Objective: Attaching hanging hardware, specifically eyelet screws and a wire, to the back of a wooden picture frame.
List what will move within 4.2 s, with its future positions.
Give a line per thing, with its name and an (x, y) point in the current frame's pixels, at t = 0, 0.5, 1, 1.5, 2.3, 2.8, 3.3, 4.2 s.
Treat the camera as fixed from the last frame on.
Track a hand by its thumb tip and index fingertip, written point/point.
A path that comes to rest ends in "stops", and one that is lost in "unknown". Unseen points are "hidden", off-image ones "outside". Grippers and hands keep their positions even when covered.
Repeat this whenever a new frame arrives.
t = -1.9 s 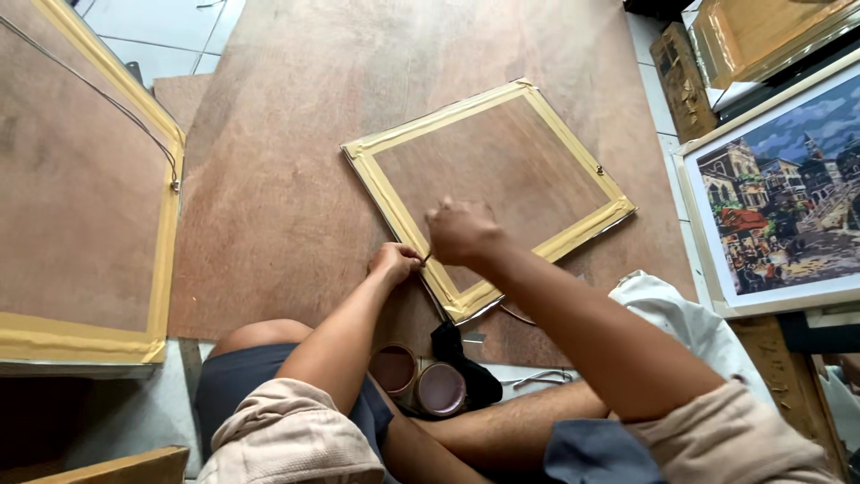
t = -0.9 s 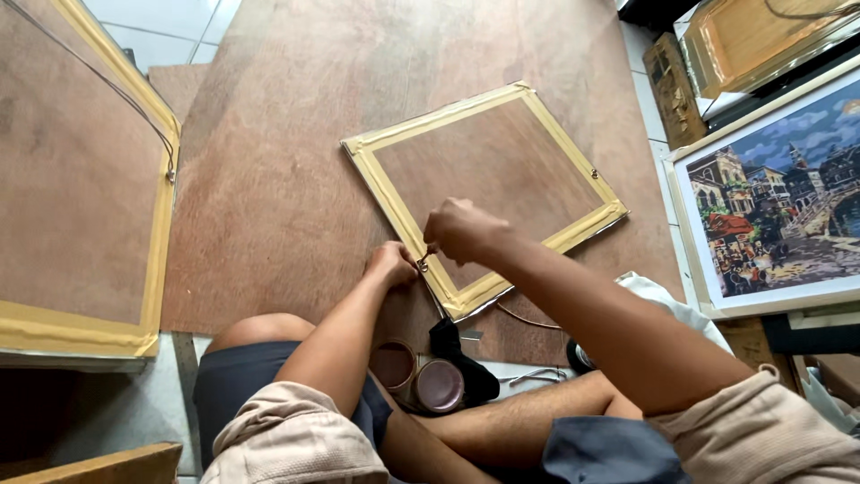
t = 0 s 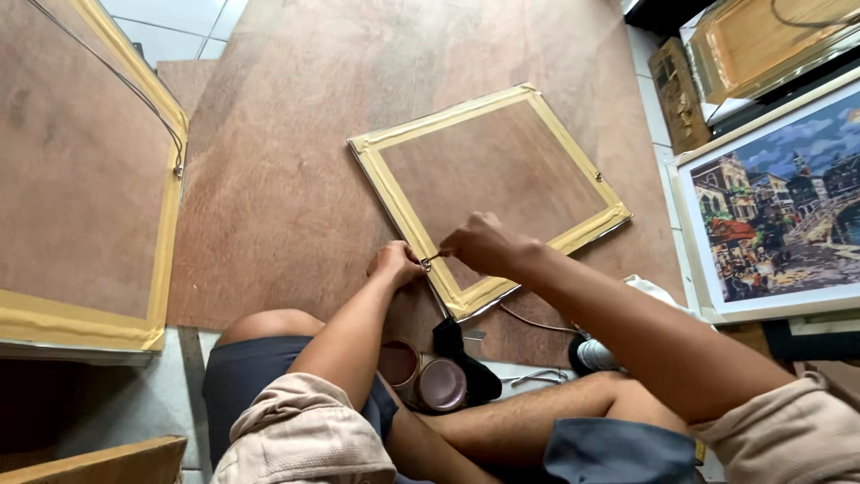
right hand: (449, 250)/(444, 259) (448, 241)/(454, 244) (434, 237)/(464, 244) (447, 255)/(431, 217) (440, 244)/(433, 215) (455, 253)/(445, 255) (468, 264)/(441, 259) (469, 243)/(460, 242)

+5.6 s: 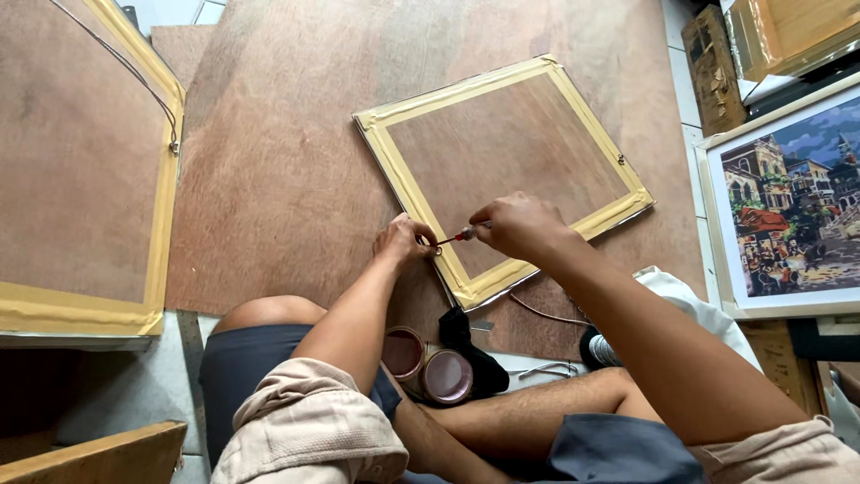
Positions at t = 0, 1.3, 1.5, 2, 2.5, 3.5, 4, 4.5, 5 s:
right hand: (475, 227)/(468, 225) (475, 225)/(469, 225) (475, 225)/(468, 225) (477, 217)/(454, 228) (480, 224)/(455, 233) (474, 224)/(450, 238) (468, 220)/(447, 238) (470, 227)/(463, 238) (443, 233)/(462, 229)

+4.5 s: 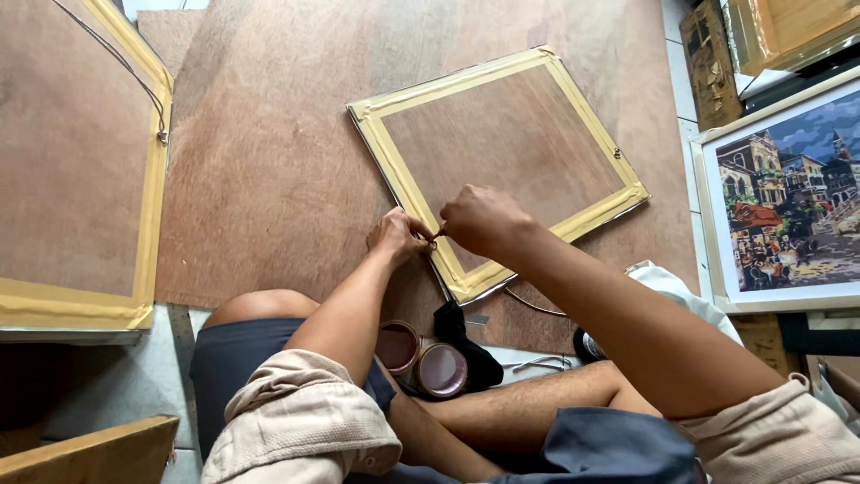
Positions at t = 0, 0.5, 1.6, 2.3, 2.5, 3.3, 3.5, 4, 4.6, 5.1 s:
left hand: (429, 248)/(432, 236) (430, 254)/(420, 227) (434, 296)/(453, 265) (433, 300)/(450, 264) (431, 303)/(449, 266) (423, 300)/(446, 264) (423, 302)/(447, 264) (425, 302)/(449, 265) (422, 301)/(455, 262) (416, 303)/(448, 264)
right hand: (465, 220)/(458, 232) (438, 227)/(458, 223) (466, 226)/(454, 226) (439, 225)/(460, 202) (457, 232)/(453, 232) (457, 217)/(449, 233) (443, 227)/(457, 231) (433, 222)/(451, 238) (437, 226)/(461, 199) (436, 249)/(441, 193)

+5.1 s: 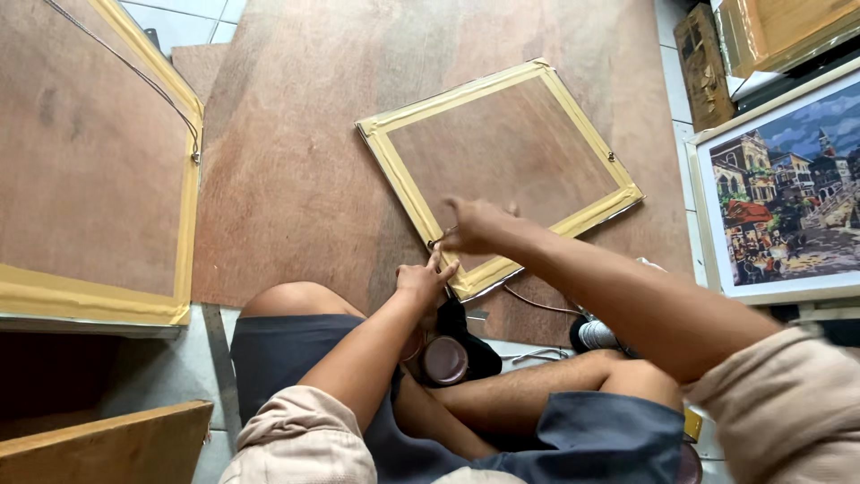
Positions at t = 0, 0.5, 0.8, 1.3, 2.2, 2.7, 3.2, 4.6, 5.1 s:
red-handled screwdriver: (447, 235) (451, 236) (443, 237) (447, 237) (441, 238) (444, 239) (442, 237) hidden (569, 169)
left hand: (426, 303)/(454, 267) (427, 301)/(457, 267) (434, 296)/(458, 267) (432, 300)/(457, 268) (437, 298)/(458, 263) (440, 297)/(460, 260) (441, 292)/(456, 258) (442, 293)/(455, 263) (453, 266)/(434, 239)
right hand: (440, 252)/(445, 202) (461, 254)/(463, 220) (442, 224)/(450, 236) (443, 231)/(453, 235) (444, 232)/(454, 241) (447, 234)/(446, 237) (446, 230)/(446, 236) (446, 237)/(432, 251) (557, 189)/(556, 180)

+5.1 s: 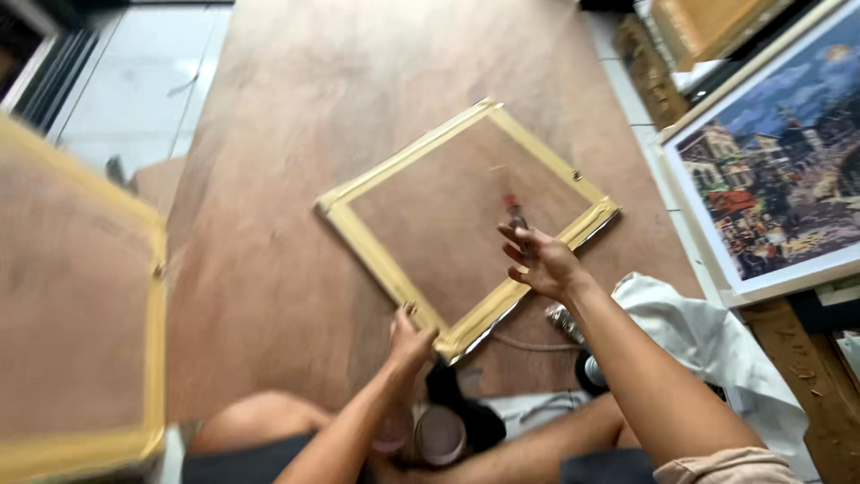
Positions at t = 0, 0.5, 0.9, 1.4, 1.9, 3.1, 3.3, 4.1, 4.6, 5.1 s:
small picture frame with yellow taped back: (465, 223) (471, 215) (464, 220) (438, 229) stops
red-handled screwdriver: (515, 212) (591, 181) (596, 195) (538, 264) (497, 399) stops
black spool of white cord: (593, 371) (593, 371) (593, 371) (593, 371) (593, 371) (581, 416) (542, 374) (535, 291) (544, 303) (519, 387)
length of white cord: (533, 346) (533, 346) (533, 346) (533, 346) (510, 336) (553, 336) (448, 305) (545, 214) (396, 248) (495, 293)
left hand: (433, 329)/(410, 303) (425, 296)/(406, 301) (363, 269)/(344, 297) (381, 261)/(357, 244) (439, 355)/(435, 330) (560, 321)/(572, 308) (260, 220)/(210, 205) (180, 244)/(170, 266) (564, 334)/(548, 301) (323, 198)/(352, 188)
right hand: (513, 232)/(511, 223) (593, 197)/(592, 185) (589, 224)/(589, 219) (544, 287)/(542, 279) (520, 348)/(522, 343) (603, 383)/(590, 395) (626, 373)/(620, 397) (626, 213)/(628, 211) (559, 287)/(566, 264) (570, 356)/(556, 366)

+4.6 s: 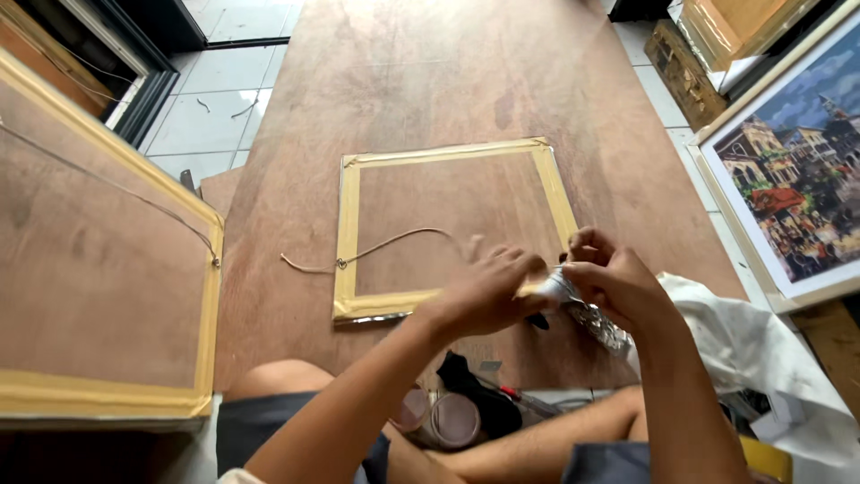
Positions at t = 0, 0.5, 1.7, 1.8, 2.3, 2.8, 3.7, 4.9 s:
black spool of white cord: (554, 289) (523, 376) (544, 357) stops
length of white cord: (410, 233) (488, 271) (374, 344) (376, 343) (374, 344) (371, 345) (374, 340) (362, 350)
small gray cutter blade: (490, 366) (490, 366) (490, 366) (490, 366) (490, 361) (492, 364) (495, 316) (529, 290)
left hand: (557, 304)/(546, 276) (310, 139)/(333, 133) (449, 322)/(478, 288) (492, 335)/(496, 318) (474, 334)/(471, 331) (474, 320)/(479, 316) (494, 319)/(502, 299) (454, 286)/(458, 280)
right hand: (563, 268)/(571, 247) (566, 329)/(554, 339) (489, 339)/(485, 336) (485, 334)/(487, 338) (493, 354)/(487, 356) (497, 368)/(498, 365) (496, 320)/(495, 320) (524, 291)/(528, 284)

